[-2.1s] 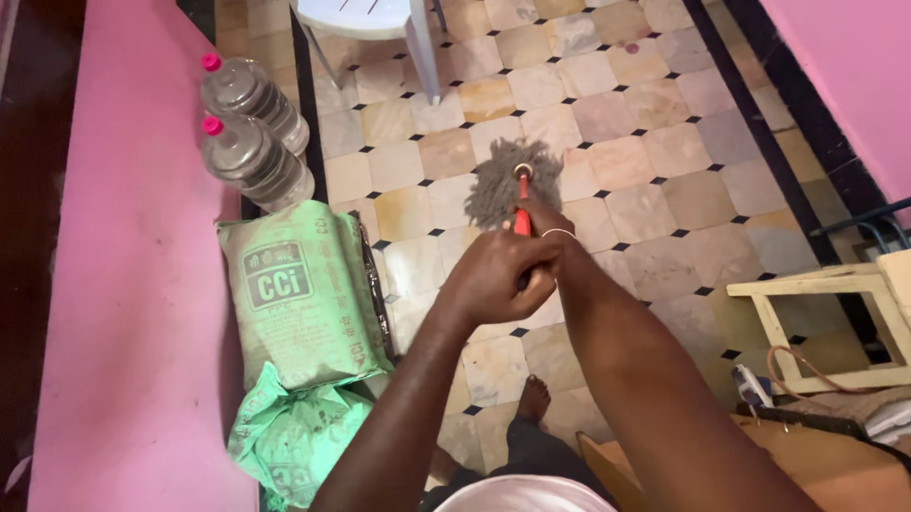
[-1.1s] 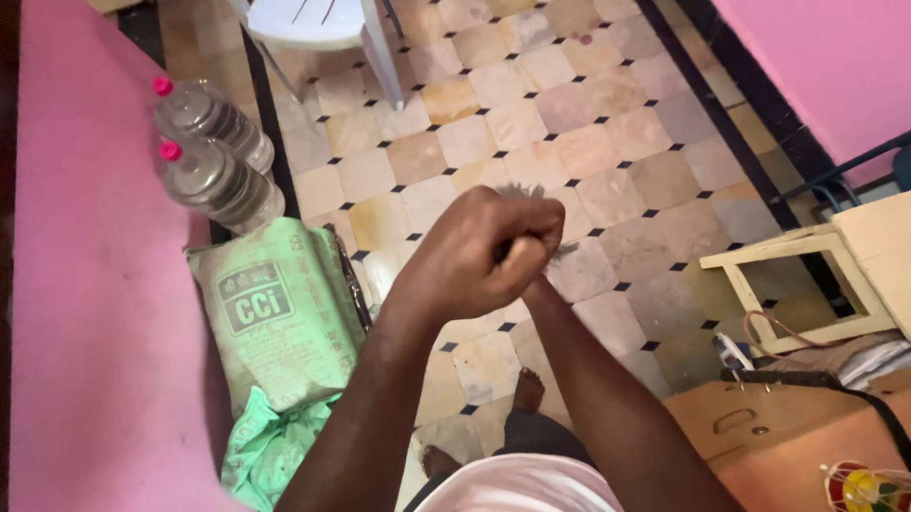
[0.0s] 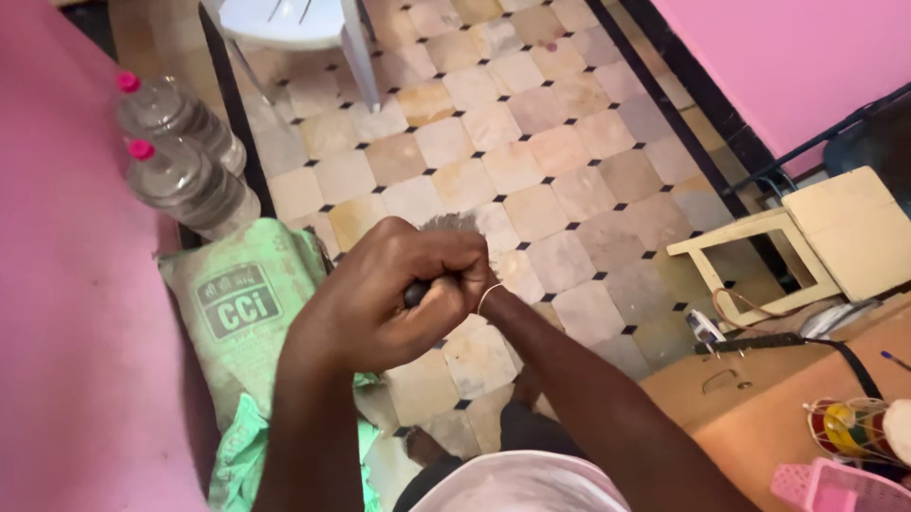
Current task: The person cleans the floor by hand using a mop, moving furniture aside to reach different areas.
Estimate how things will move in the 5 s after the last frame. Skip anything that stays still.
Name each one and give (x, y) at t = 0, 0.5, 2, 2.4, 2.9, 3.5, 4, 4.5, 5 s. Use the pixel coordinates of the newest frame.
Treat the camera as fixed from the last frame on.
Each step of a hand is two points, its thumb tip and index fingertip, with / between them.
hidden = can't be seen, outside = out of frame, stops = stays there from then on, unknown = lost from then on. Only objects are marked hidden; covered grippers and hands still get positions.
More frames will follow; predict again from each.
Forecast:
red-handled grey string mop: (453, 225) (547, 214) (420, 248) (561, 187) (685, 179) (638, 170) (690, 155) (761, 138) (738, 132)
left hand: (456, 290)/(460, 296) (633, 184)/(631, 192) (440, 315)/(457, 318) (623, 227)/(630, 233) (749, 197)/(748, 207) (619, 142)/(622, 158) (697, 159)/(701, 162) (733, 100)/(741, 114) outside/(743, 16)
right hand: (419, 279)/(417, 270) (540, 213)/(547, 203) (387, 268)/(376, 280) (514, 235)/(519, 248) (623, 227)/(625, 217) (551, 224)/(562, 203) (626, 198)/(639, 198) (659, 169)/(665, 171) (625, 169)/(629, 180)

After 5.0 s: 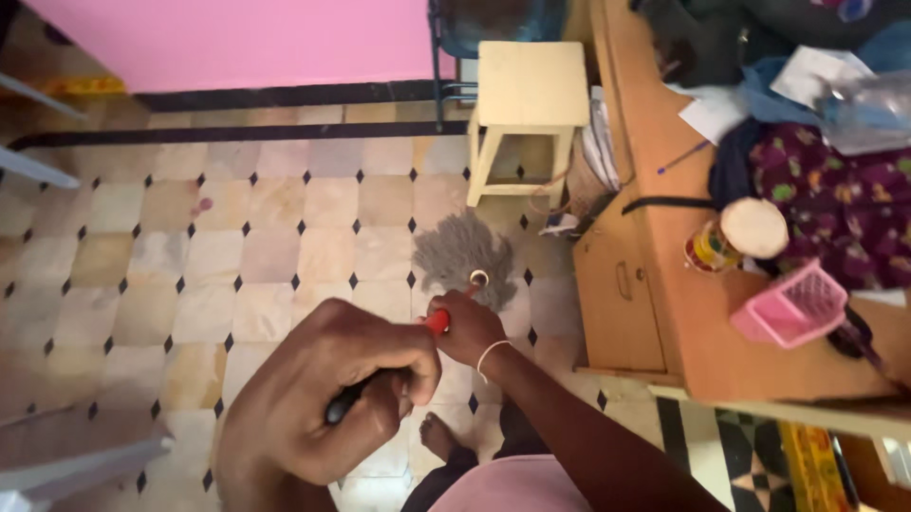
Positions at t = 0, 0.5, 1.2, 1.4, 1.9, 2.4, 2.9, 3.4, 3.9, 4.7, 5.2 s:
red-handled grey string mop: (465, 273) (505, 243) (541, 270) (533, 284) (521, 271) (480, 258) (452, 264) (563, 266) (537, 256) (459, 311) (550, 317)
left hand: (376, 399)/(400, 393) (511, 344)/(518, 342) (469, 376)/(483, 377) (460, 381)/(472, 382) (473, 377)/(478, 375) (406, 383)/(409, 389) (433, 406)/(436, 404) (553, 392)/(561, 384) (491, 307)/(489, 322) (490, 252)/(486, 270) (621, 273)/(611, 294)
right hand: (424, 323)/(435, 319) (479, 273)/(488, 264) (495, 295)/(508, 294) (505, 314)/(518, 312) (501, 282)/(509, 277) (418, 293)/(428, 288) (401, 311)/(405, 304) (513, 295)/(516, 280) (483, 269)/(491, 257) (446, 261)/(461, 249) (536, 260)/(556, 251)

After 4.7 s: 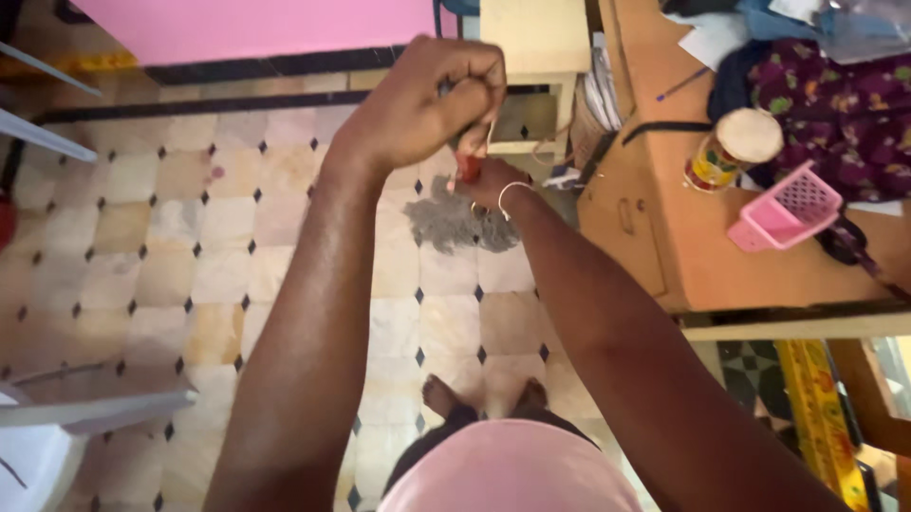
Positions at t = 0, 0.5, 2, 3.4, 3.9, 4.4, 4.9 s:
red-handled grey string mop: (463, 213) (549, 223) (526, 245) (489, 263) (502, 263) (404, 282) (508, 329)
left hand: (484, 92)/(483, 115) (606, 115)/(597, 142) (549, 200)/(539, 211) (488, 218)/(486, 216) (484, 211)/(482, 234) (343, 219)/(346, 239) (562, 340)/(553, 336)
right hand: (450, 187)/(464, 180) (537, 190)/(557, 183) (520, 208)/(532, 181) (483, 237)/(489, 217) (507, 240)/(514, 216) (387, 252)/(393, 238) (474, 286)/(492, 274)

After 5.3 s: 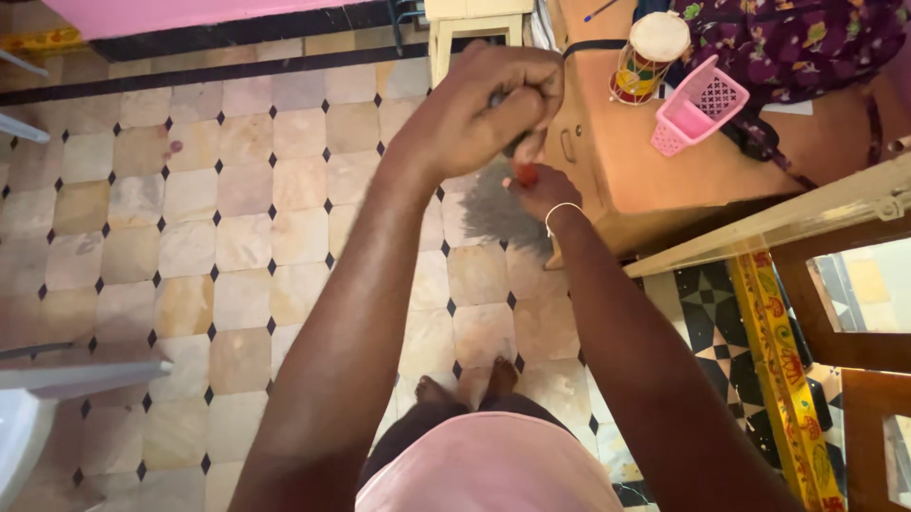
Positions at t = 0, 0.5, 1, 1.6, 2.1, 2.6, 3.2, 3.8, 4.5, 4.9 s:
red-handled grey string mop: (508, 208) (401, 231) (361, 277) (516, 266) (490, 222) (382, 278) (488, 268) (485, 236) (438, 306) (538, 293)
left hand: (529, 99)/(520, 119) (343, 92)/(340, 135) (373, 191)/(363, 187) (600, 213)/(577, 216) (417, 211)/(424, 240) (344, 231)/(337, 234) (531, 246)/(518, 236) (398, 228)/(393, 253) (487, 291)/(475, 286) (630, 283)/(607, 270)
right hand: (498, 185)/(518, 178) (403, 200)/(415, 194) (363, 237)/(373, 212) (506, 222)/(528, 191) (448, 228)/(455, 217) (348, 236)/(350, 216) (495, 227)/(508, 203) (423, 232)/(432, 218) (433, 231)/(431, 220) (525, 242)/(524, 223)

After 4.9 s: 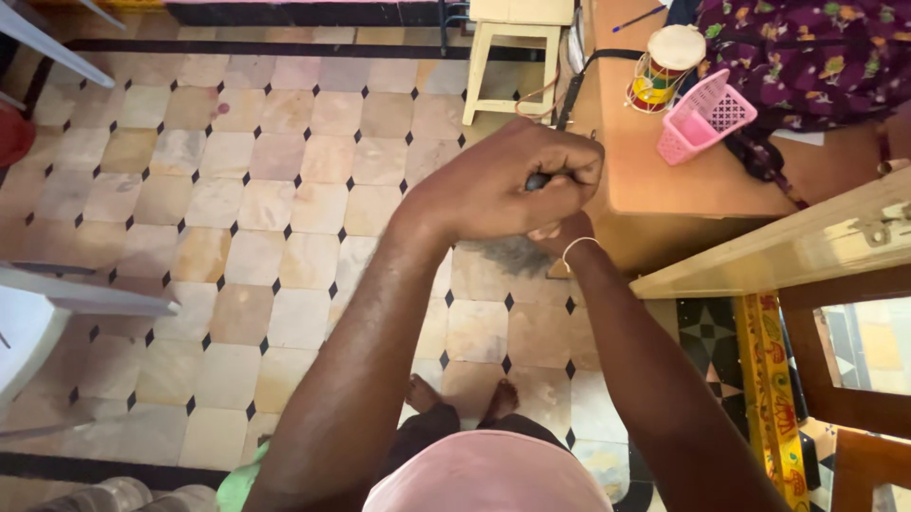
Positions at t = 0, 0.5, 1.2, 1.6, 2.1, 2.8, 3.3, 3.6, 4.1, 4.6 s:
red-handled grey string mop: (518, 253) (481, 236) (393, 232) (528, 218) (498, 248) (440, 345) (596, 359) (611, 365) (464, 362) (536, 395)
left hand: (575, 198)/(560, 192) (478, 150)/(470, 167) (416, 135)/(406, 130) (632, 96)/(601, 104) (495, 145)/(489, 182) (505, 322)/(483, 321) (791, 301)/(746, 317) (810, 315)/(751, 326) (657, 352)/(649, 344) (664, 387)/(633, 371)
right hand: (522, 222)/(526, 205) (475, 206)/(480, 178) (404, 172)/(390, 170) (508, 198)/(505, 174) (467, 238)/(478, 231) (428, 308)/(438, 297) (554, 309)/(567, 302) (547, 309)/(561, 301) (495, 295)/(480, 288) (549, 260)/(517, 246)

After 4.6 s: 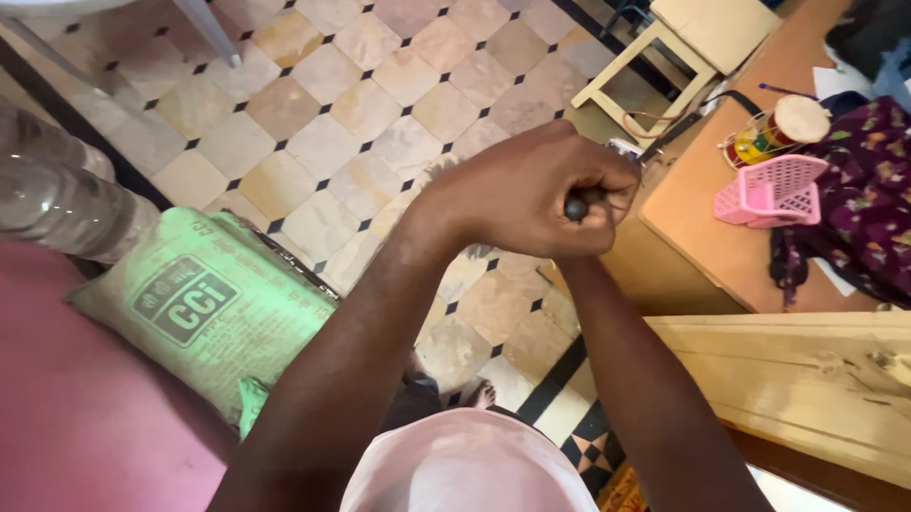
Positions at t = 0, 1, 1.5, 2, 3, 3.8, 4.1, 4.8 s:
red-handled grey string mop: (477, 250) (422, 158) (507, 241) (530, 261) (527, 268) (452, 184) (443, 183) (589, 349)
left hand: (596, 228)/(581, 207) (587, 185)/(561, 178) (647, 167)/(628, 156) (698, 172)/(665, 157) (668, 230)/(642, 208) (607, 248)/(581, 238) (582, 277)/(561, 258) (725, 365)/(687, 349)
right hand: (567, 186)/(550, 163) (473, 177)/(471, 158) (497, 226)/(510, 215) (517, 212)/(530, 201) (526, 246)/(538, 244) (513, 191)/(505, 192) (549, 223)/(537, 215) (569, 247)/(562, 238)

